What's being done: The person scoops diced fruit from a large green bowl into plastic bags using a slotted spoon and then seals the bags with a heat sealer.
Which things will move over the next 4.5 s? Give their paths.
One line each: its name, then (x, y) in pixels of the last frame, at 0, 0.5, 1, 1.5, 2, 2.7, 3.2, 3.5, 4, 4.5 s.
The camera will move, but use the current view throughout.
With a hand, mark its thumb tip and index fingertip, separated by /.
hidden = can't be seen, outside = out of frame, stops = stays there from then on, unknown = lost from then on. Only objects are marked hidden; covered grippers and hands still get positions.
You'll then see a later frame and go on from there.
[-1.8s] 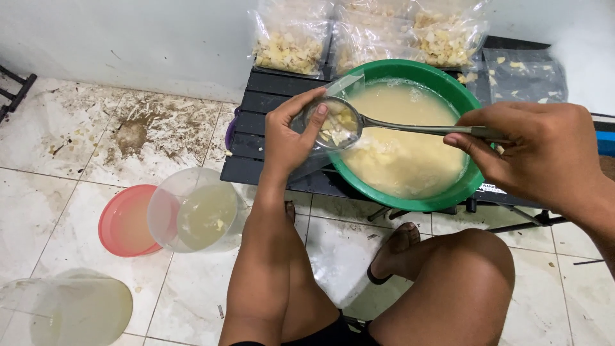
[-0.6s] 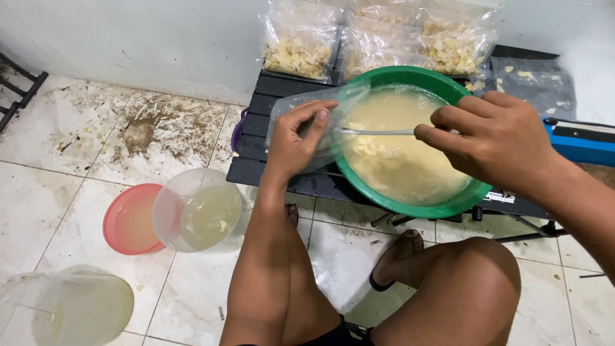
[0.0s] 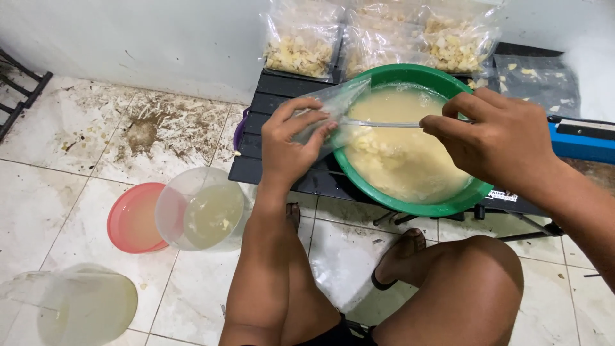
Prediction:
metal strainer spoon: (370, 124) (370, 119) (376, 114) (381, 116) (383, 119) (490, 137) (469, 156) (474, 158) (472, 162) (472, 164)
clear plastic bag with a little fruit: (322, 117) (323, 117) (324, 117) (326, 116) (326, 117) (322, 119) (328, 134) (324, 137) (329, 145) (329, 151)
left hand: (330, 128)/(328, 116) (322, 109)/(319, 97) (323, 110)/(321, 100) (326, 110)/(324, 99) (326, 109)/(323, 98) (318, 104)/(316, 96) (328, 119)/(326, 110) (306, 109)/(329, 103) (327, 149)/(338, 126) (332, 155)/(337, 148)
right hand: (444, 116)/(434, 123) (453, 109)/(440, 114) (459, 104)/(448, 112) (470, 113)/(454, 119) (476, 128)/(456, 127) (560, 173)/(568, 169) (528, 192)/(538, 185) (530, 194)/(541, 187) (527, 202)/(539, 193) (526, 206)/(539, 196)

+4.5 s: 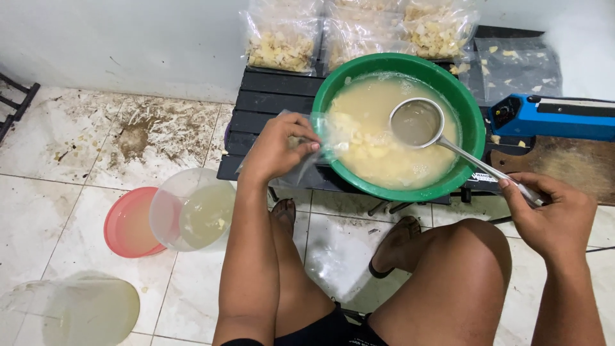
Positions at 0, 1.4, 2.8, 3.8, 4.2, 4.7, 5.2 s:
metal strainer spoon: (455, 149) (448, 146) (448, 146) (448, 146) (454, 152) (477, 113) (451, 97)
clear plastic bag with a little fruit: (311, 146) (306, 153) (292, 135) (303, 121) (303, 121) (309, 124) (310, 123)
left hand: (314, 150)/(318, 142) (300, 110)/(306, 106) (281, 106)/(279, 98) (292, 89)/(292, 82) (290, 89)/(291, 84) (296, 90)/(296, 86) (299, 91)/(299, 86)
right hand: (509, 186)/(521, 175) (418, 146)/(420, 133) (321, 67)/(318, 69) (438, 116)/(442, 100) (493, 186)/(498, 184) (547, 128)/(538, 140) (499, 120)/(494, 114)

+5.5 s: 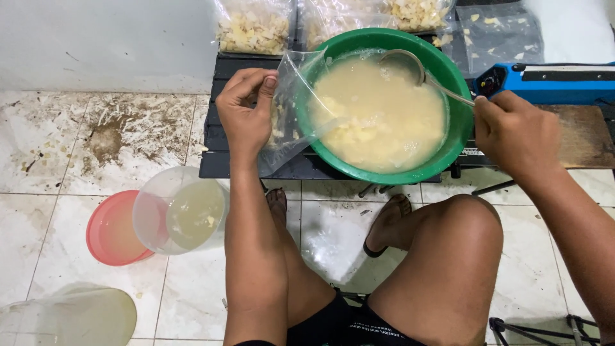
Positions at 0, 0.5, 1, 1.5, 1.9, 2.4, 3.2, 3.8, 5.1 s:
metal strainer spoon: (439, 87) (424, 109) (414, 111) (403, 110) (399, 108) (396, 108) (412, 100) (460, 51) (443, 103)
right hand: (485, 105)/(483, 102) (475, 125)/(477, 114) (461, 127)/(464, 116) (452, 128)/(451, 119) (444, 123)/(445, 114) (437, 124)/(438, 115) (460, 126)/(461, 112) (515, 89)/(524, 73) (472, 152)/(480, 142)

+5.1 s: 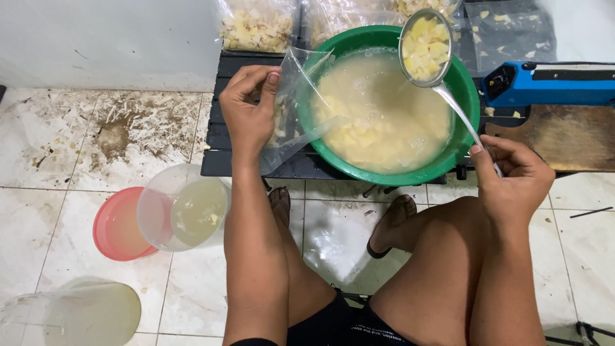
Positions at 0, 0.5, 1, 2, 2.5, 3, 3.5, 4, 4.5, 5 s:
metal strainer spoon: (449, 99) (442, 101) (442, 106) (439, 106) (440, 105) (437, 109) (453, 100) (446, 108) (436, 115) (436, 112)
right hand: (479, 149)/(487, 139) (480, 146)/(480, 140) (480, 150)/(485, 149) (479, 147)/(481, 145) (479, 146)/(481, 146) (475, 150)/(477, 148) (485, 148)/(489, 146) (483, 151)/(486, 152) (474, 153)/(475, 151) (474, 153)/(477, 150)

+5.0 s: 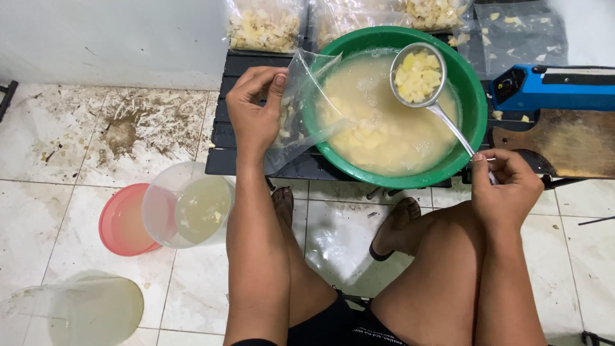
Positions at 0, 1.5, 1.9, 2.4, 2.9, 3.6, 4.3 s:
metal strainer spoon: (443, 116) (462, 108) (450, 115) (451, 115) (447, 118) (449, 117) (453, 116)
left hand: (288, 76)/(287, 71) (288, 78)/(288, 72) (288, 78)/(288, 71) (288, 77)/(288, 72) (289, 79)/(288, 73) (306, 112)/(333, 99) (295, 113)/(306, 106)
right hand: (481, 158)/(484, 155) (494, 155)/(496, 155) (486, 158)/(488, 157) (487, 158)/(489, 155) (485, 158)/(488, 154) (486, 157)/(489, 154) (492, 155)/(494, 151)

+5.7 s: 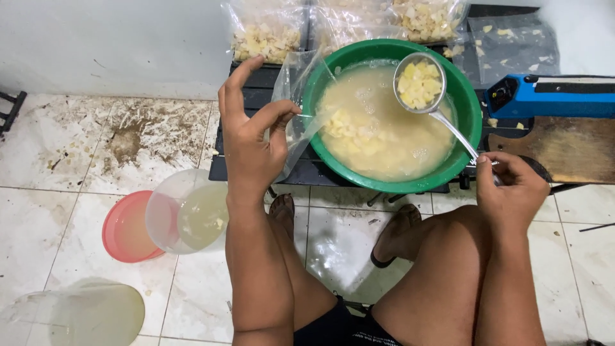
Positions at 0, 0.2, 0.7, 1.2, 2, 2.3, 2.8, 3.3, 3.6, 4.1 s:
metal strainer spoon: (446, 122) (444, 126) (440, 130) (436, 91) (381, 83) (346, 104) (333, 109) (327, 107) (329, 113) (330, 107)
clear plastic bag with a little fruit: (298, 111) (298, 110) (295, 112) (296, 109) (286, 114) (282, 108) (283, 110) (282, 112) stops
left hand: (291, 114)/(298, 109) (288, 117)/(299, 110) (288, 116)/(298, 110) (287, 116)/(298, 110) (286, 114)/(295, 107) (285, 114)/(296, 106) (286, 110)/(295, 108) (280, 108)/(289, 104) (284, 111)/(292, 112) (288, 113)/(293, 115)
right hand: (485, 159)/(488, 155) (484, 162)/(487, 157) (481, 165)/(483, 162) (490, 126)/(502, 115) (459, 96)/(466, 78) (412, 94)/(416, 87) (395, 112)/(398, 108) (404, 106)/(399, 102) (390, 106)/(382, 111) (396, 87)/(389, 94)

